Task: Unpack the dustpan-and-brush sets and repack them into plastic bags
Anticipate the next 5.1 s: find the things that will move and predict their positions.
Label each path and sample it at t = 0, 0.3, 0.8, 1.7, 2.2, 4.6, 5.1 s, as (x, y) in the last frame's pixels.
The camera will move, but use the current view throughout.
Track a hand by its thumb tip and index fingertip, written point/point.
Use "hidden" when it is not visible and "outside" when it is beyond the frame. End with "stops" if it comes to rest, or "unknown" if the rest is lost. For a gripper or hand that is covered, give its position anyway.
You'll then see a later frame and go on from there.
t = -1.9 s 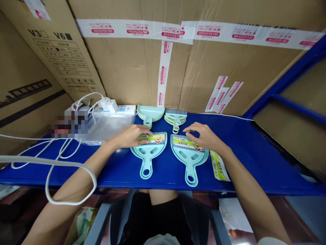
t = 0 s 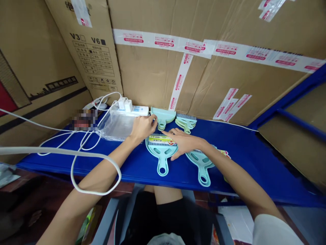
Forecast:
mint dustpan-and-brush set with yellow label: (162, 149) (162, 149) (162, 150) (171, 138) (180, 129) hidden (201, 126)
left hand: (155, 120)/(155, 120) (154, 120)/(155, 120) (155, 119)/(155, 120) (149, 109)/(149, 111) (167, 118)/(173, 125) unknown
right hand: (171, 161)/(161, 132) (174, 163)/(163, 134) (159, 185)/(161, 175) (167, 174)/(168, 174) (172, 156)/(173, 158) unknown

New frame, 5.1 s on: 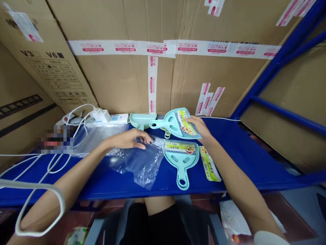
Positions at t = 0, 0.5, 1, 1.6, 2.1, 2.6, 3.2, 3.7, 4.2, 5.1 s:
mint dustpan-and-brush set with yellow label: (178, 125) (172, 131) (173, 131) (164, 142) (156, 146) (165, 128) (161, 128) (161, 125) (163, 124) (162, 128)
clear plastic bag: (140, 160) (135, 165) (134, 168) (139, 167) (135, 160) (148, 127) (150, 131) (150, 124) (150, 122) (152, 130)
left hand: (147, 148)/(152, 144) (137, 148)/(142, 151) (137, 149)/(140, 153) (146, 144)/(148, 146) (150, 138)/(153, 136) (138, 120)/(140, 121) (143, 124)/(147, 123) (143, 127)/(145, 123) (138, 119)/(141, 121) (142, 124)/(143, 127)
right hand: (184, 119)/(184, 118) (174, 125)/(178, 122) (175, 125)/(179, 122) (166, 133)/(168, 129) (158, 139)/(162, 134) (173, 123)/(177, 122) (167, 129)/(168, 119) (166, 133)/(172, 111) (168, 132)/(173, 109) (165, 140)/(169, 115)

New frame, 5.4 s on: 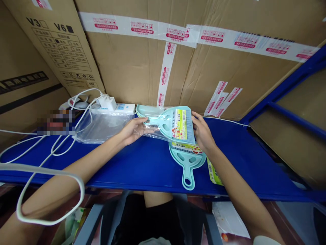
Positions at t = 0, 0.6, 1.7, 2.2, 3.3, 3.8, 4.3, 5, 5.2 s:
mint dustpan-and-brush set with yellow label: (172, 124) (170, 125) (167, 125) (167, 125) (172, 124) (208, 119) (201, 126) (200, 123) (200, 123)
clear plastic bag: (164, 125) (167, 126) (171, 127) (171, 127) (176, 125) (210, 120) (202, 125) stops
left hand: (150, 119)/(154, 120) (148, 119)/(150, 121) (146, 117)/(149, 116) (145, 117)/(149, 117) (151, 119)/(155, 117) (153, 121)/(158, 119) (154, 123)/(158, 121) (155, 125)/(159, 124) (155, 125)/(158, 124)
right hand: (189, 117)/(187, 112) (187, 122)/(187, 121) (182, 125)/(180, 119) (178, 133)/(178, 118) (183, 126)/(185, 119) (212, 111)/(210, 109) (198, 119)/(195, 119) (205, 135)/(199, 133) (204, 136)/(198, 133)

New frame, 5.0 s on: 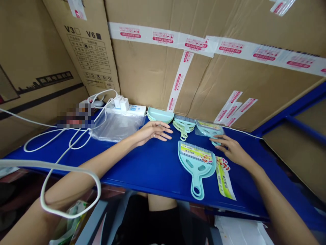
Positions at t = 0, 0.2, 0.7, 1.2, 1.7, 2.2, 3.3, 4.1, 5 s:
mint dustpan-and-brush set with yellow label: (197, 163) (197, 163) (197, 163) (197, 163) (196, 163) (191, 162) (168, 169) (177, 137) (179, 137)
left hand: (167, 130)/(170, 128) (167, 130)/(170, 128) (166, 130)/(169, 129) (166, 129)/(167, 129) (159, 136)/(163, 123) (159, 135)/(162, 123) (147, 157)/(161, 140) (154, 137)/(157, 133) (158, 134)/(159, 130)
right hand: (215, 144)/(209, 141) (214, 145)/(207, 141) (184, 140)/(182, 131) (182, 138)/(178, 132) (200, 161)/(190, 137) (199, 183)/(182, 143) (186, 145)/(185, 135) (188, 137)/(186, 125) (186, 148)/(186, 123)

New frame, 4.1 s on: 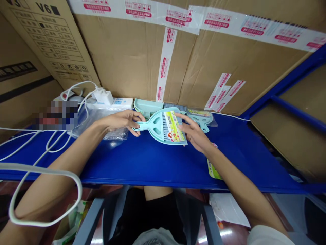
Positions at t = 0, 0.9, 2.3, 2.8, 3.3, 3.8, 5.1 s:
mint dustpan-and-brush set with yellow label: (165, 127) (167, 126) (173, 117) (180, 111) (182, 128) (178, 141) (167, 119)
clear plastic bag: hidden (103, 124) hidden (130, 145) (140, 160) (145, 181) (144, 113)
right hand: (177, 126)/(175, 114) (175, 137)/(174, 111) (179, 134)/(182, 104) (189, 129)/(191, 99) (198, 144)/(185, 113) (195, 154)/(174, 129) (176, 138)/(181, 105)

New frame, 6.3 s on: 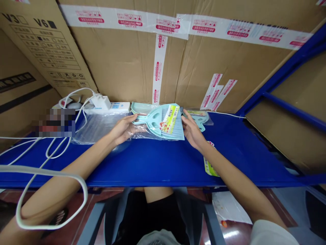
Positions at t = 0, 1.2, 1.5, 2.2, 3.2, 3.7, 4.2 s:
mint dustpan-and-brush set with yellow label: (164, 122) (160, 122) (159, 122) (162, 127) (161, 126) (166, 123) (207, 112)
clear plastic bag: (155, 125) (159, 124) (162, 125) (164, 130) (165, 129) (170, 125) (205, 112)
left hand: (140, 115)/(146, 115) (135, 109)/(144, 109) (134, 108)/(143, 109) (137, 111)/(146, 113) (138, 112)/(145, 113) (146, 123)/(150, 116) (144, 123)/(152, 114)
right hand: (179, 117)/(180, 108) (181, 116)/(179, 118) (179, 119)/(182, 113) (190, 111)/(190, 115) (176, 122)/(178, 116) (175, 126)/(177, 119) (212, 105)/(209, 104)

